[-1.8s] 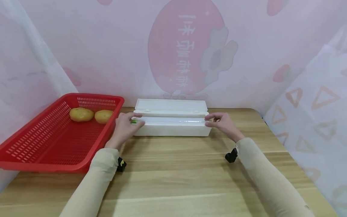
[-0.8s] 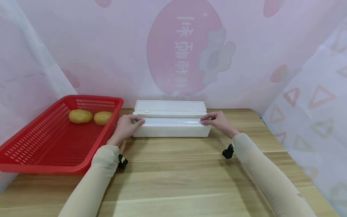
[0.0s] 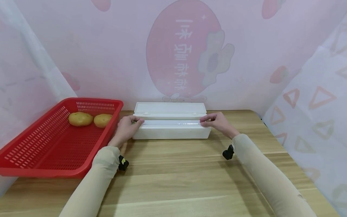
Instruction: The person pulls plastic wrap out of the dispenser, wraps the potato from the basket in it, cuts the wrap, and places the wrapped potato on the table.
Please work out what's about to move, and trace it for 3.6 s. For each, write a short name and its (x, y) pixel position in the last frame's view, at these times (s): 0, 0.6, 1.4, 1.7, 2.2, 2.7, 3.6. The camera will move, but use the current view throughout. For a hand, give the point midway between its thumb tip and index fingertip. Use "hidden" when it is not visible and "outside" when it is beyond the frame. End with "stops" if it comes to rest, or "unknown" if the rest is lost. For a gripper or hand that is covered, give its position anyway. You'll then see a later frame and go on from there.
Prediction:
clear plastic wrap sheet: (172, 124) (171, 124) (172, 124) (172, 124) (173, 120) (174, 116) (173, 112)
left hand: (137, 120) (138, 120) (138, 122) (138, 121) (137, 116) (136, 109) (133, 102)
right hand: (195, 122) (193, 122) (194, 121) (195, 120) (197, 117) (198, 112) (201, 104)

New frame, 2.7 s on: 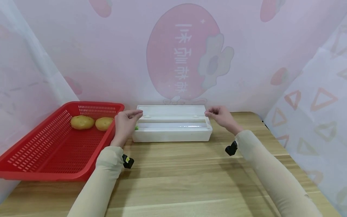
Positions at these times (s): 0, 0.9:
left hand: (137, 112) (134, 104)
right hand: (199, 114) (202, 106)

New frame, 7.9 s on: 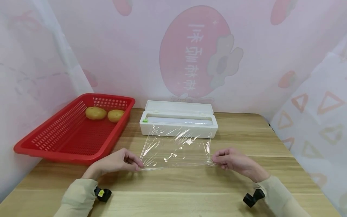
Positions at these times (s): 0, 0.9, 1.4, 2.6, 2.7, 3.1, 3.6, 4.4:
clear plastic wrap sheet: (177, 148) (176, 151) (176, 152) (177, 153) (177, 153) (176, 154) stops
left hand: (135, 167) (135, 164) (135, 166) (133, 167) (133, 166) (133, 167) (138, 163) (157, 137)
right hand: (206, 161) (203, 169) (203, 169) (203, 175) stops

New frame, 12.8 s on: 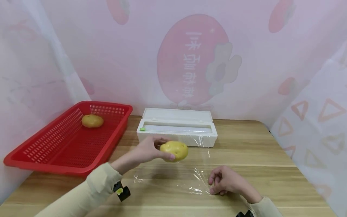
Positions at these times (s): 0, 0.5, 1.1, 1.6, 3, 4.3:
clear plastic wrap sheet: (175, 169) (174, 161) (176, 161) (177, 160) (177, 157) (177, 149)
yellow potato: (174, 151) (177, 172) (176, 175) (176, 175) (179, 174) (179, 160)
left hand: (167, 148) (170, 170) (159, 174) (145, 187) (171, 177) (171, 156)
right hand: (203, 187) (204, 188) (203, 181) (192, 194) (192, 181) (181, 163)

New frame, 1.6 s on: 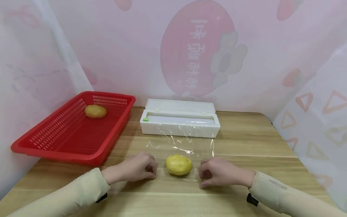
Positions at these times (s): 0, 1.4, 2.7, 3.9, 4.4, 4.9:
clear plastic wrap sheet: (180, 151) (181, 148) (180, 140) (182, 138) (181, 138) (178, 137)
yellow potato: (179, 165) (182, 163) (182, 151) (182, 145) (180, 143) (178, 141)
left hand: (149, 176) (174, 166) (174, 147) (172, 144) (171, 142) (171, 141)
right hand: (195, 182) (195, 170) (184, 154) (179, 145) (178, 145) (174, 141)

